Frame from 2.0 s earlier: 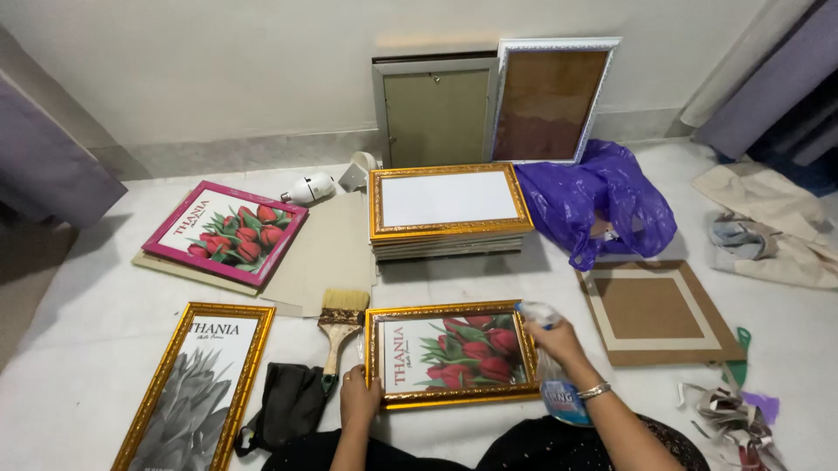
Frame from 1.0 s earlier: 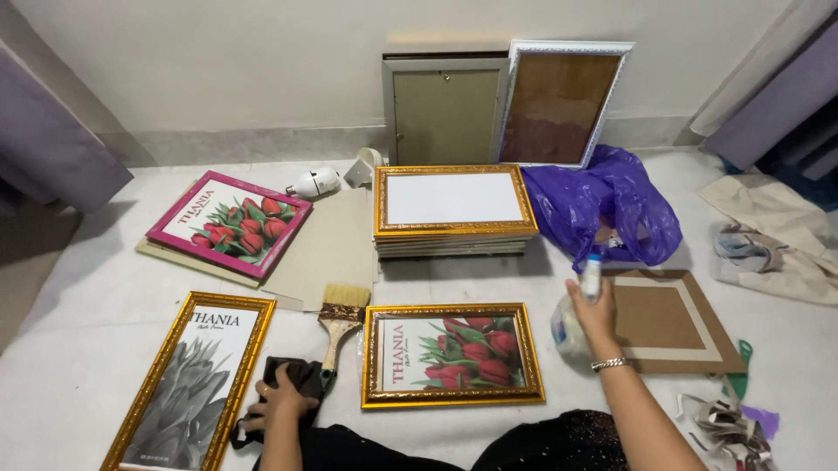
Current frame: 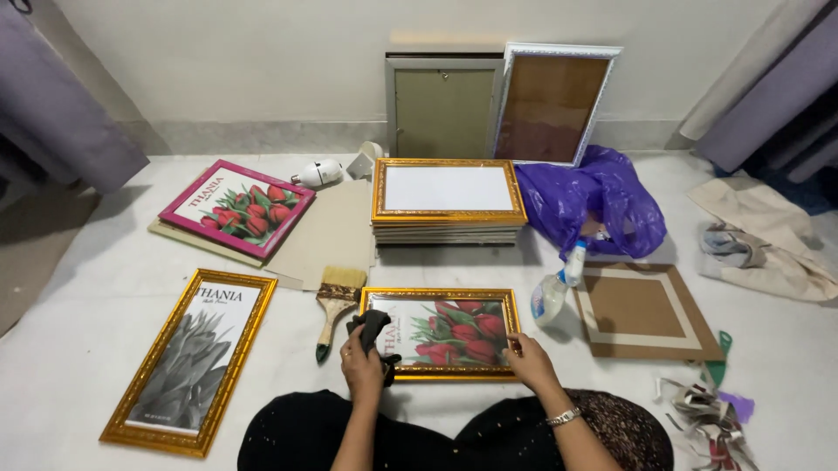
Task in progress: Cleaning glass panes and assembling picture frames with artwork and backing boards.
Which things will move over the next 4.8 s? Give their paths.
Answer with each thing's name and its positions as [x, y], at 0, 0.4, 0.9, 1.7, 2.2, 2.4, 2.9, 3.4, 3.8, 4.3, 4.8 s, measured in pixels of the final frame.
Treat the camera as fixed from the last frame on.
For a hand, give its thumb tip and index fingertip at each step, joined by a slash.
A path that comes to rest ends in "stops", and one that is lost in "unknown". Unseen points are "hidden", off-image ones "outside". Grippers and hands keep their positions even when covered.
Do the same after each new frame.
black and yellow cleaning cloth: [371, 332] [354, 334] [359, 337] [473, 356] [455, 332] [466, 329] [486, 324] [379, 308] [388, 321] [436, 340] [484, 348]
left hand: [372, 353]/[363, 326] [364, 348]/[347, 330] [369, 347]/[353, 329] [484, 371]/[486, 364] [480, 346]/[466, 327] [469, 343]/[476, 331] [492, 331]/[486, 319] [377, 329]/[385, 311] [383, 342]/[392, 320] [448, 362]/[454, 344] [496, 365]/[505, 354]
right hand: [507, 353]/[510, 338] [500, 351]/[503, 338] [504, 339]/[506, 328] [517, 350]/[517, 347] [513, 348]/[522, 337] [516, 349]/[527, 339] [511, 363]/[528, 341] [511, 362]/[523, 345] [515, 364]/[527, 345] [516, 364]/[527, 343] [527, 352]/[521, 346]

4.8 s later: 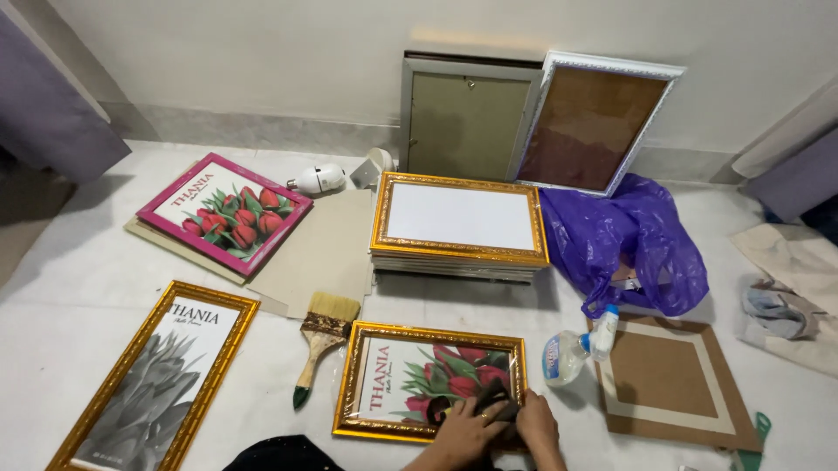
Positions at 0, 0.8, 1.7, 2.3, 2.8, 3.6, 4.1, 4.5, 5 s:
black and yellow cleaning cloth: [482, 412] [488, 348] [382, 338] [490, 394] [372, 378] [373, 380] [437, 416] [356, 400] [367, 342]
left hand: [494, 431]/[506, 418] [488, 362]/[499, 348] [385, 350]/[392, 324] [497, 410]/[505, 394] [388, 389]/[375, 361] [382, 399]/[381, 371] [449, 423]/[457, 410] [355, 410]/[363, 396] [375, 360]/[389, 317]
right hand: [530, 406]/[524, 394] [542, 380]/[542, 386] [525, 393]/[526, 391] stops

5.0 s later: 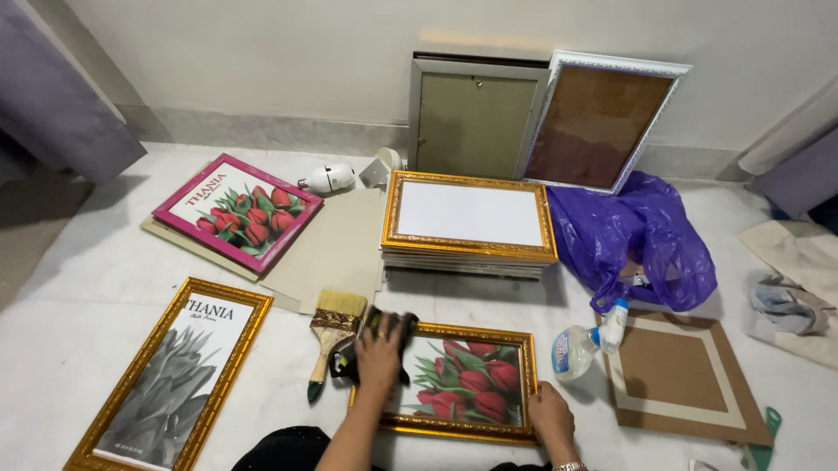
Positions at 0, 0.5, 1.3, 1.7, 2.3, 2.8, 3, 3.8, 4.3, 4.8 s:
black and yellow cleaning cloth: [380, 340] [420, 370] [444, 342] [511, 428] [515, 405] [516, 354] [523, 383] [520, 405] [516, 354] [393, 339]
left hand: [388, 358]/[401, 315] [415, 373]/[439, 364] [439, 347]/[454, 331] [516, 445]/[531, 437] [524, 415]/[533, 404] [519, 352]/[522, 338] [532, 395]/[537, 385] [535, 423]/[537, 413] [517, 355]/[521, 339] [388, 342]/[390, 318]
right hand: [536, 397]/[536, 386] [535, 401]/[538, 388] [541, 397]/[540, 387] [548, 387]/[538, 399] [552, 384]/[546, 401] [553, 383]/[534, 390] [566, 387]/[556, 400] [572, 388]/[565, 398] [566, 390]/[563, 395] [555, 384]/[553, 388]

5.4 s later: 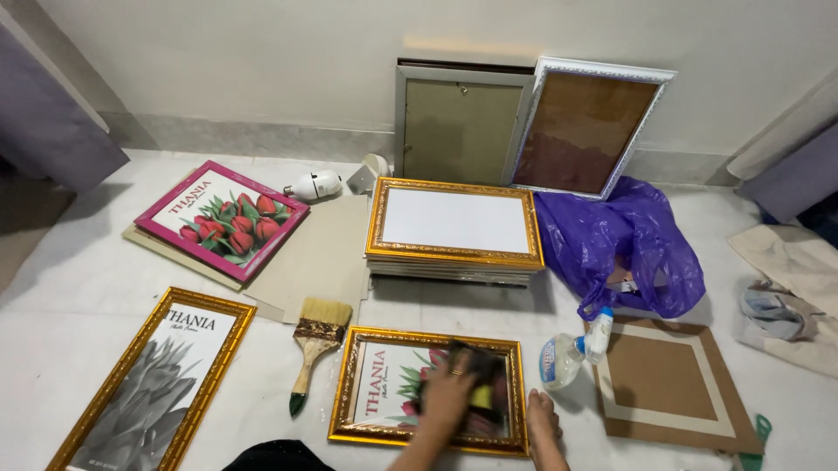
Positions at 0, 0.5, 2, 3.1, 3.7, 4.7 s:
black and yellow cleaning cloth: [469, 378] [409, 381] [400, 430] [502, 440] [502, 401] [458, 420]
left hand: [467, 383]/[473, 374] [412, 400]/[410, 374] [398, 429]/[411, 415] [489, 466]/[506, 451] [502, 417]/[505, 400] [450, 437]/[456, 415]
right hand: [535, 391]/[539, 395] [524, 390]/[529, 390] [537, 412]/[538, 394] [535, 392]/[538, 377] [537, 391]/[534, 377] [528, 398]/[521, 389]

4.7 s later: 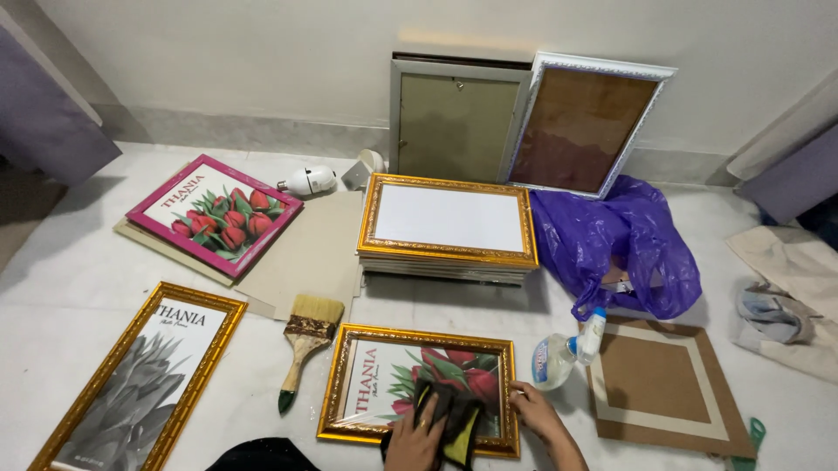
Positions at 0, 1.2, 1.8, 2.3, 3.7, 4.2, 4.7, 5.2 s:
black and yellow cleaning cloth: [444, 417] [392, 385] [379, 346] [363, 392] [355, 373] [479, 408] [351, 402] [358, 345]
left hand: [436, 435]/[442, 412] [386, 400]/[393, 381] [374, 357]/[379, 327] [374, 403]/[365, 371] [349, 402]/[355, 364] [474, 427]/[480, 414] [356, 430]/[347, 405] [374, 352]/[360, 321]

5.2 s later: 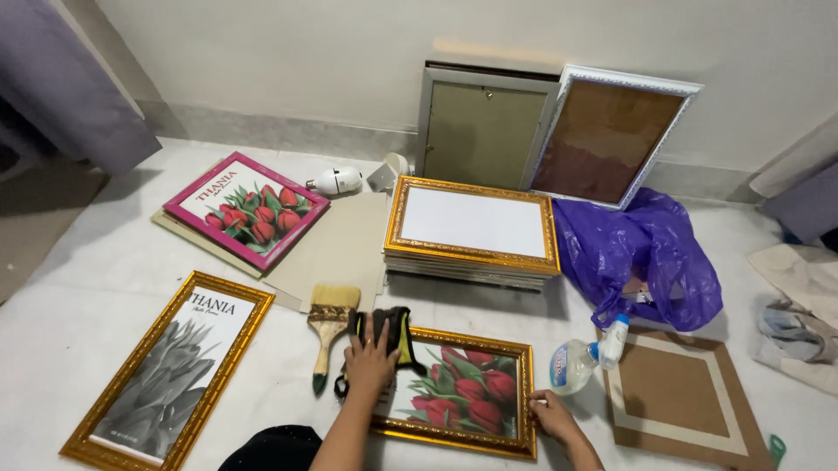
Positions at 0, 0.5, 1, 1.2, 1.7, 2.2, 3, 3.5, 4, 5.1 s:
black and yellow cleaning cloth: [382, 341] [437, 413] [453, 388] [465, 417] [492, 391] [508, 371] [514, 370] [382, 353] [508, 419] [449, 428]
left hand: [398, 350]/[385, 318] [450, 433]/[447, 401] [449, 402]/[461, 379] [479, 438]/[477, 417] [485, 402]/[504, 383] [510, 384]/[513, 356] [516, 378]/[521, 364] [374, 369]/[377, 338] [516, 429]/[518, 412] [447, 424]/[456, 417]

